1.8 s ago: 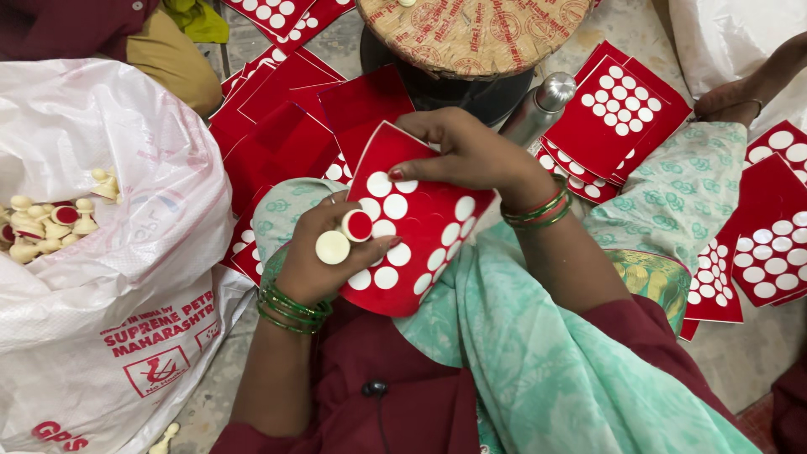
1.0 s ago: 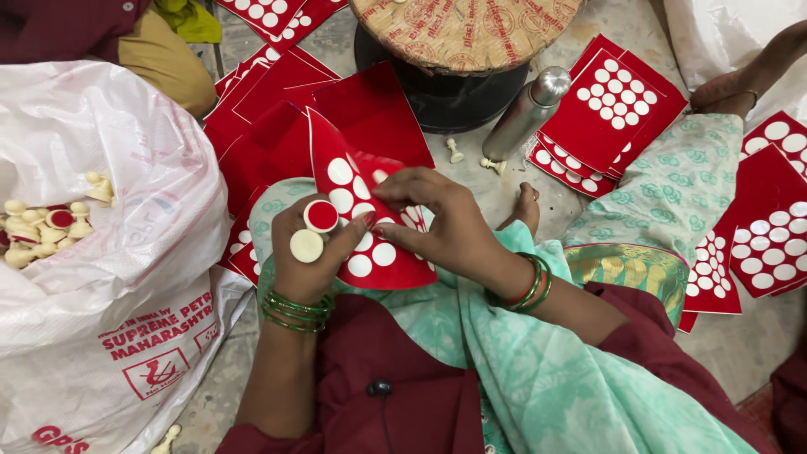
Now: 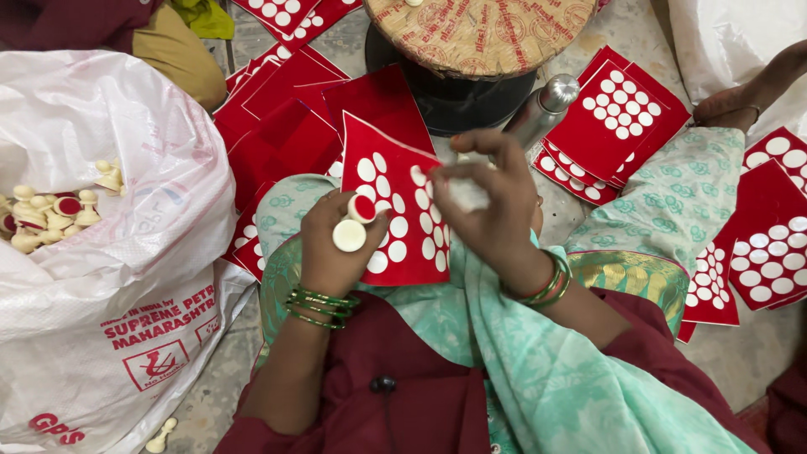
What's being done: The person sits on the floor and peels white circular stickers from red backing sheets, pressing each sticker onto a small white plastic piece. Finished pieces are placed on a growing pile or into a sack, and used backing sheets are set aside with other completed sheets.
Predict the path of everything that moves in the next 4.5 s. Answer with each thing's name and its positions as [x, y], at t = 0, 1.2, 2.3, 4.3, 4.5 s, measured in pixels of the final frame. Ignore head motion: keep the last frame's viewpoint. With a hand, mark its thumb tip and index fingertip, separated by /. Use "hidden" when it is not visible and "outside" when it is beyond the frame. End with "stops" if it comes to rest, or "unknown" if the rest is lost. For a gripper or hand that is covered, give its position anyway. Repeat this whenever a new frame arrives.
red sticker sheet with white circles: [397, 208] [406, 192] [435, 200] [390, 175] [394, 175]
cream plastic chess pawn: [362, 208] [382, 211] [397, 227] hidden hidden
cream plastic chess pawn: [349, 236] [374, 238] [382, 254] hidden hidden
round red felt sticker: [432, 172] [375, 236] [382, 254] hidden hidden
left hand: [388, 219]/[369, 201] [393, 227]/[381, 211] [414, 237]/[398, 215] [368, 172]/[354, 144] [365, 169]/[324, 125]
right hand: [430, 184]/[439, 179] [387, 253]/[384, 243] [396, 213]/[389, 195] unknown

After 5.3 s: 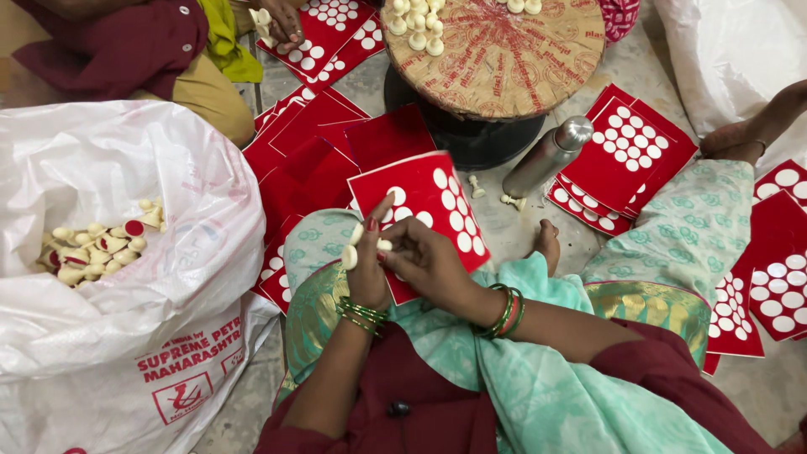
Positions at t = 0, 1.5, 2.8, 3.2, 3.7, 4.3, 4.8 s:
red sticker sheet with white circles: [422, 221] [438, 266] [405, 257] [407, 261] [412, 248] [407, 231] [409, 231]
cream plastic chess pawn: [349, 257] [368, 274] [382, 279] [390, 284] [389, 276] [406, 267] [408, 269]
cream plastic chess pawn: [357, 235] [368, 248] [378, 252] [385, 259] [384, 249] [397, 244] [398, 244]
round red felt sticker: hidden hidden hidden [419, 263] [433, 239] [411, 267] [412, 269]
left hand: [370, 223]/[391, 201] [402, 275]/[385, 267] [412, 265]/[404, 259] [416, 269]/[404, 257] [416, 264]/[402, 255] [427, 261]/[416, 247] [426, 261]/[414, 247]
right hand: [384, 254]/[381, 238] [415, 220]/[414, 195] [427, 267]/[422, 254] [428, 263]/[426, 263] [439, 245]/[437, 242] [419, 277]/[424, 277] [422, 280]/[428, 275]

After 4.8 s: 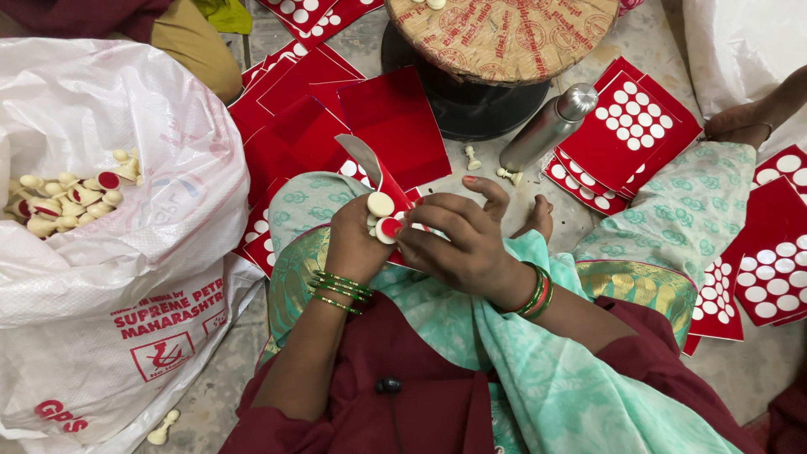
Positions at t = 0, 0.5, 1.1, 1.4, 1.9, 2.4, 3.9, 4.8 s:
red sticker sheet with white circles: [391, 192] [392, 190] [392, 187] [400, 192] [406, 189] [409, 185] [414, 185] [432, 184]
cream plastic chess pawn: [388, 231] [391, 231] [403, 234] [404, 243] [400, 244] [388, 236] hidden hidden
cream plastic chess pawn: [380, 204] [383, 204] [394, 210] [401, 217] [394, 217] [381, 210] [21, 171] [327, 220]
round red felt sticker: [391, 228] [392, 230] [404, 233] [403, 241] [402, 244] [388, 236] hidden hidden
left hand: [407, 223]/[395, 208] [408, 223]/[396, 208] [411, 226]/[398, 211] [413, 227]/[400, 217] [412, 234]/[400, 216] [412, 230]/[396, 225] outside/[4, 144] [367, 191]/[350, 218]
right hand: [400, 238]/[404, 233] [398, 241]/[402, 237] [402, 245]/[407, 225] [402, 241]/[407, 238] [405, 244]/[403, 239] [402, 271]/[394, 235] [460, 176]/[468, 137] [481, 163]/[498, 123]

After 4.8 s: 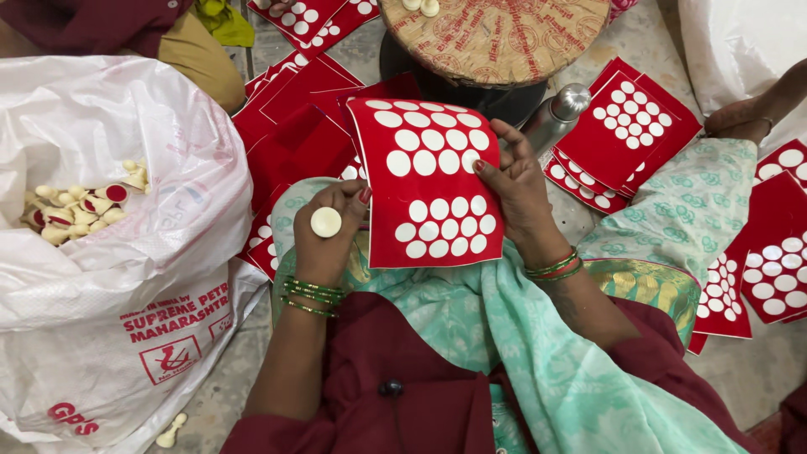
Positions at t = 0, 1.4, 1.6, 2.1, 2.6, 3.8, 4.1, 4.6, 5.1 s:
red sticker sheet with white circles: [429, 185] [409, 229] [408, 232] [422, 222] [411, 214] [411, 209] [413, 204] [412, 200] [429, 229]
cream plastic chess pawn: [325, 222] [368, 238] [369, 241] [376, 243] [391, 237] [396, 238] [400, 244] [399, 246] [377, 246]
round red felt sticker: hidden hidden [419, 222] [433, 207] [399, 233] [398, 238] [402, 244] [399, 246] [377, 246]
left hand: [364, 193]/[348, 220] [409, 224]/[386, 233] [408, 227]/[380, 236] [411, 228]/[375, 237] [416, 227]/[405, 221] [409, 232]/[397, 228] [414, 237]/[402, 229] [419, 236]/[411, 225] [413, 229]/[383, 235]
right hand: [477, 164]/[494, 124] [420, 238]/[415, 209] [426, 227]/[417, 212] [442, 201]/[439, 198] [407, 244]/[406, 238] [408, 252]/[407, 243] [413, 251]/[407, 224] [397, 247]/[397, 236] [440, 221]/[441, 168]

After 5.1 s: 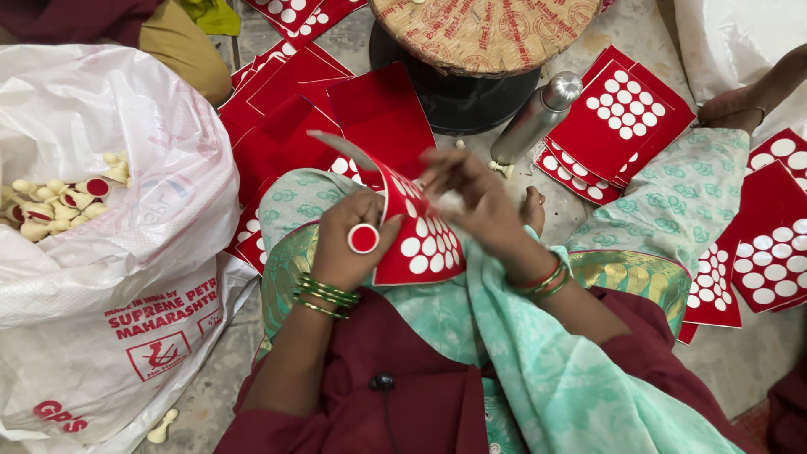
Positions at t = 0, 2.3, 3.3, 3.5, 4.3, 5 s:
red sticker sheet with white circles: [414, 221] [387, 131] [376, 136] [376, 136] [377, 164] [359, 188]
cream plastic chess pawn: hidden hidden [324, 176] [319, 178] [346, 186] [364, 195]
cream plastic chess pawn: hidden hidden [318, 199] [313, 201] [334, 206] [345, 211]
left hand: [399, 221]/[369, 227] [365, 161]/[367, 143] [337, 173]/[349, 154] [337, 176]/[347, 158] [359, 191]/[364, 175] [374, 194]/[366, 194]
right hand: [426, 212]/[426, 158] outside [340, 196]/[338, 186] [358, 209]/[354, 184] [382, 195]/[388, 161] [384, 209]/[382, 193]

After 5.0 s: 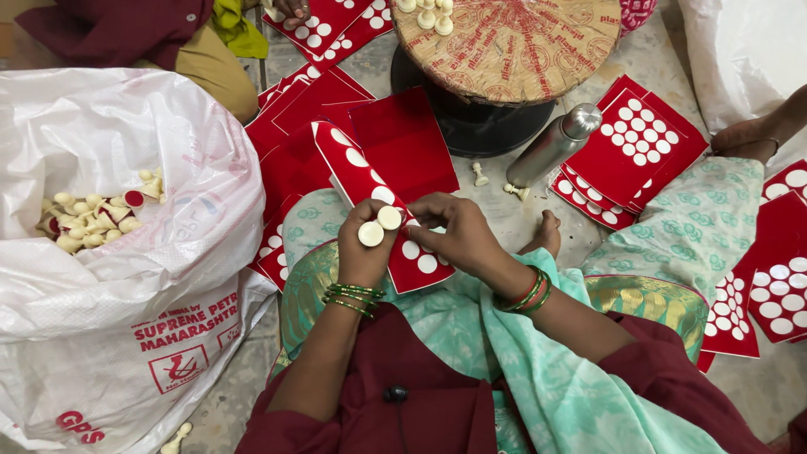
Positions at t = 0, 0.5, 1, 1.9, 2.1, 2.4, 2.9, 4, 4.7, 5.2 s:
red sticker sheet with white circles: [385, 212] [390, 215] [405, 215] [404, 213] [415, 218] [415, 217] [417, 212] [412, 194] [439, 242] [438, 239]
cream plastic chess pawn: [390, 218] [391, 229] [399, 226] [402, 235] [414, 249] [409, 247] [382, 246] [418, 251] [411, 255] [397, 240]
cream plastic chess pawn: [371, 233] [368, 240] [377, 236] [376, 244] [389, 248] [384, 245] [356, 243] [396, 248] [388, 243] [371, 236]
round red felt sticker: hidden [417, 215] [430, 205] [402, 236] [414, 249] [409, 249] [382, 246] hidden [411, 256] [397, 240]
left hand: [399, 218]/[392, 218] [403, 222]/[386, 230] [410, 224]/[396, 231] [415, 232]/[398, 236] [427, 242]/[404, 243] [420, 237]/[403, 242] [407, 234]/[384, 239] [446, 246]/[405, 240] [433, 258]/[396, 248] [418, 239]/[391, 238]
right hand: [410, 233]/[407, 217] [421, 216]/[416, 219] [439, 212]/[441, 201] [417, 247]/[411, 228] [414, 256]/[409, 239] [404, 260]/[403, 239] [447, 211]/[455, 167] [460, 219]/[445, 198] [454, 184]/[460, 175] [445, 207]/[470, 181]

